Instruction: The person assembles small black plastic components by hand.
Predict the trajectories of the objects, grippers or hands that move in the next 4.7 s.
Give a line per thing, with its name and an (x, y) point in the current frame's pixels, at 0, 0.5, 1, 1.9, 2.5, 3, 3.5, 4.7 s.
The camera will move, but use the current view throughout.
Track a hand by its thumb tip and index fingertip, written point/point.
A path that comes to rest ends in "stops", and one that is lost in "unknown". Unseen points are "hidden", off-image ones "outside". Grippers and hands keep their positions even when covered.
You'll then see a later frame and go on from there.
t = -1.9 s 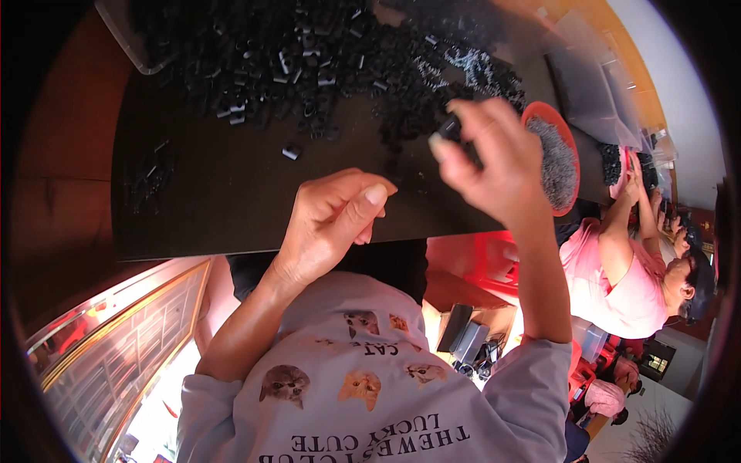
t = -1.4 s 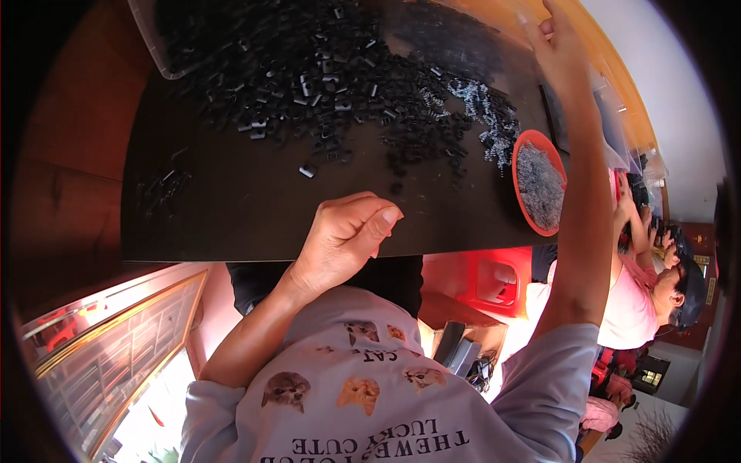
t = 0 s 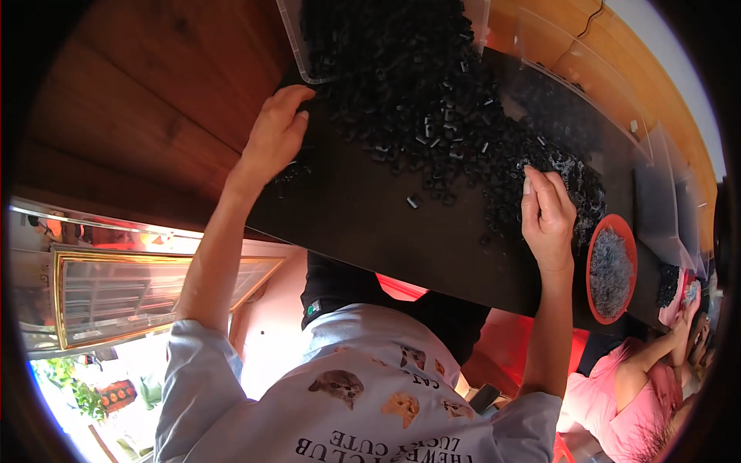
heap of black plastic parts: (405, 98) (405, 98) (406, 95) (404, 100) (411, 112) (390, 109) (391, 115) (395, 114)
left hand: (302, 112)/(312, 92) (333, 116)/(342, 88) (385, 74)/(388, 47) (429, 68)/(428, 42) (415, 106)/(428, 81) (269, 70)/(272, 65) (329, 94)/(318, 84) (416, 197)/(426, 179)
right hand: (532, 184)/(530, 167) (530, 187)/(532, 173) (523, 193)/(523, 177) (516, 199)/(517, 180) (517, 198)/(517, 180) (516, 197)/(513, 181) (515, 193)/(512, 180) (453, 186)/(465, 165)

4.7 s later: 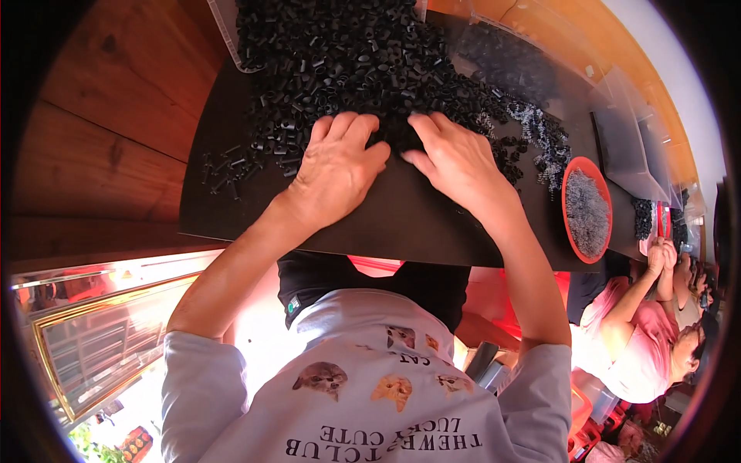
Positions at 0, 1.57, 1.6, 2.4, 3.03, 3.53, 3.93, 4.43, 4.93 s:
black plastic cord lock: hidden (433, 198) (435, 199) (445, 215) (445, 215) (437, 205) stops
heap of black plastic parts: (342, 87) (352, 97) stops
left hand: (377, 170)/(383, 150) (425, 194)/(437, 202) (427, 194)/(439, 204) (443, 217)/(436, 223) (441, 218)/(435, 224) (429, 199)/(438, 209) (424, 201)/(434, 209) stops
right hand: (413, 152)/(423, 129) (450, 223)/(442, 198) (460, 219)/(454, 196) (528, 154)/(522, 143) (535, 147)/(534, 142) (461, 194)/(457, 197) (440, 200)/(439, 195) (524, 184)/(524, 177) (525, 171)/(523, 160)

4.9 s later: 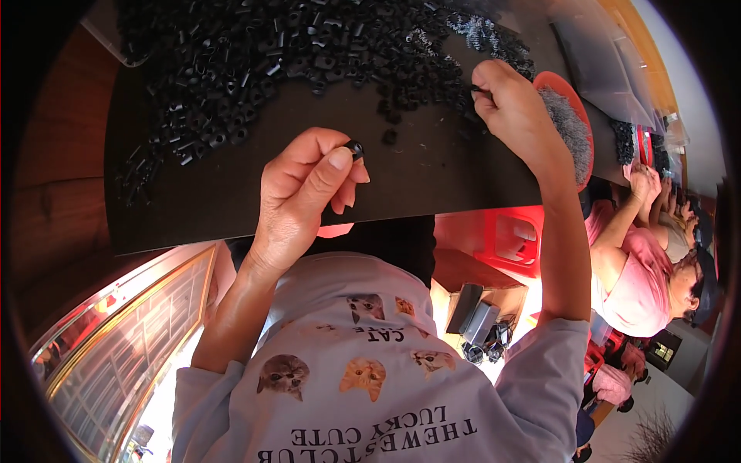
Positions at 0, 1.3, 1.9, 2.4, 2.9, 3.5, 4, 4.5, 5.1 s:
black plastic cord lock: (353, 150) (362, 151) (356, 138) (371, 157) (402, 114) hidden hidden hidden hidden
black plastic cord lock: hidden hidden hidden hidden hidden hidden hidden (427, 82) (394, 140)
left hand: (340, 148)/(355, 159) (352, 147)/(362, 163) (349, 142)/(357, 156) (349, 149)/(366, 163) (340, 149)/(358, 171) (352, 154)/(363, 173) (364, 166)/(371, 182) (362, 161)/(367, 172) (366, 164)/(365, 184)
right hand: (479, 90)/(476, 77) (379, 146)/(384, 152) (370, 135)/(374, 135) (365, 170)/(396, 145) (386, 125)/(423, 108) outside (439, 79)/(429, 64) (431, 88)/(433, 78) (421, 138)/(415, 123)

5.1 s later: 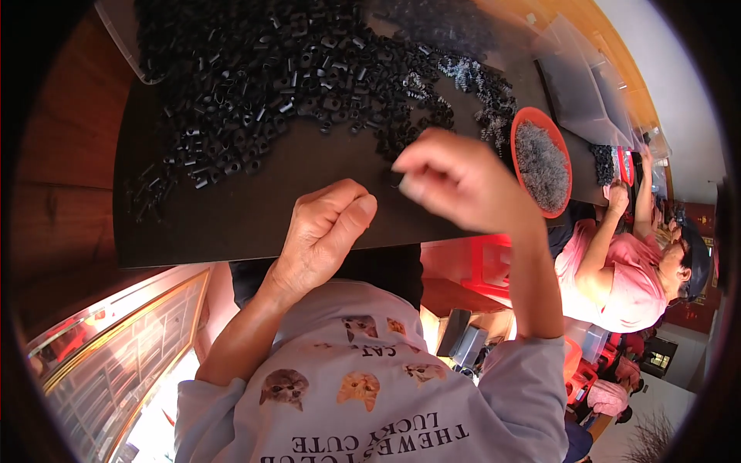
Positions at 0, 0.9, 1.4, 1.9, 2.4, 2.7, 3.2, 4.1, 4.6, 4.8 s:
black plastic cord lock: (395, 177) (362, 187) (362, 188) (366, 192) (362, 198) (364, 199) (364, 199) (367, 201) (366, 200) (360, 193)
left hand: (371, 198)/(367, 215) (353, 185)/(364, 199) (355, 186)/(365, 202) (357, 189)/(367, 202) (349, 184)/(359, 210) (353, 186)/(360, 212) (357, 190)/(362, 213) (358, 192)/(363, 213) (359, 191)/(365, 210) (348, 187)/(364, 201)
right hand: (417, 176)/(413, 162) (454, 96)/(453, 91) (459, 96)/(459, 92) (456, 95)/(464, 101) (463, 90)/(473, 103) (467, 96)/(463, 99) (459, 89)/(472, 106) (467, 103)/(469, 104) (461, 90)/(475, 111) (463, 91)/(474, 107)

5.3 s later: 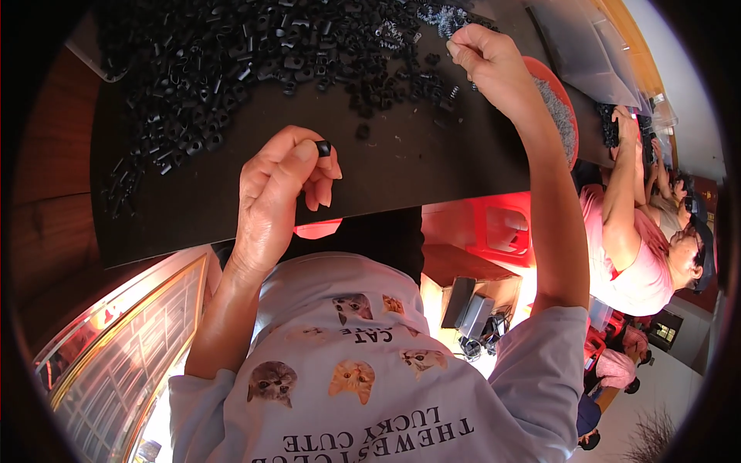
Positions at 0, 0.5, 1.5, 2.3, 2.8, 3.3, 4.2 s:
small metal spring: hidden (357, 122) hidden hidden (334, 151) (330, 147) hidden
left hand: (306, 144)/(328, 160) (295, 134)/(326, 153) (292, 143)/(328, 159) unknown
right hand: (450, 45)/(455, 51) (379, 110)/(374, 110) (321, 143)/(318, 127) (464, 161)/(490, 129) (454, 150)/(484, 120) (414, 132)/(414, 100) (334, 150)/(335, 143)

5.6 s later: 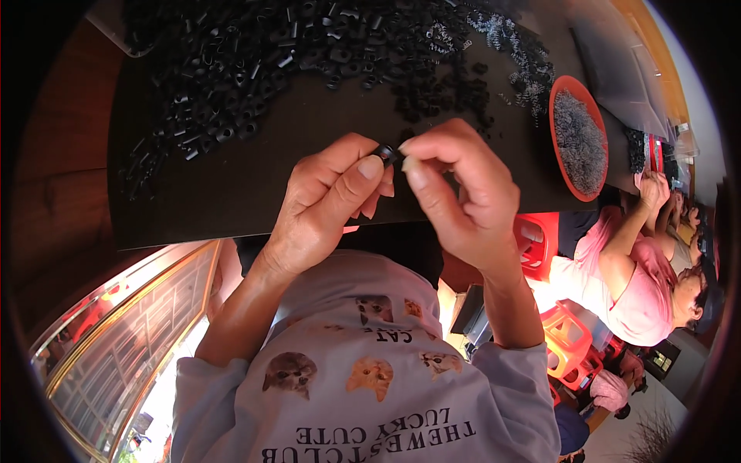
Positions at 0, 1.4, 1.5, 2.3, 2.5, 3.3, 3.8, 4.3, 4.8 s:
black plastic cord lock: (383, 155) (377, 157) (375, 156) (383, 158) (383, 160) (363, 137) (368, 138) hidden hidden
left hand: (372, 157)/(390, 170) (363, 152)/(380, 175) (363, 152)/(380, 175) (374, 150)/(375, 186) (375, 151)/(375, 189) (348, 135)/(367, 159) (348, 135)/(379, 146) (363, 150)/(386, 163) (369, 155)/(387, 173)
right hand: (410, 163)/(409, 149) (415, 147)/(416, 142) (417, 147)/(415, 142) (403, 161)/(408, 160) (405, 159)/(408, 162) (378, 139)/(380, 141) (377, 154)/(390, 123) (379, 166)/(382, 142) (385, 170)/(390, 152)

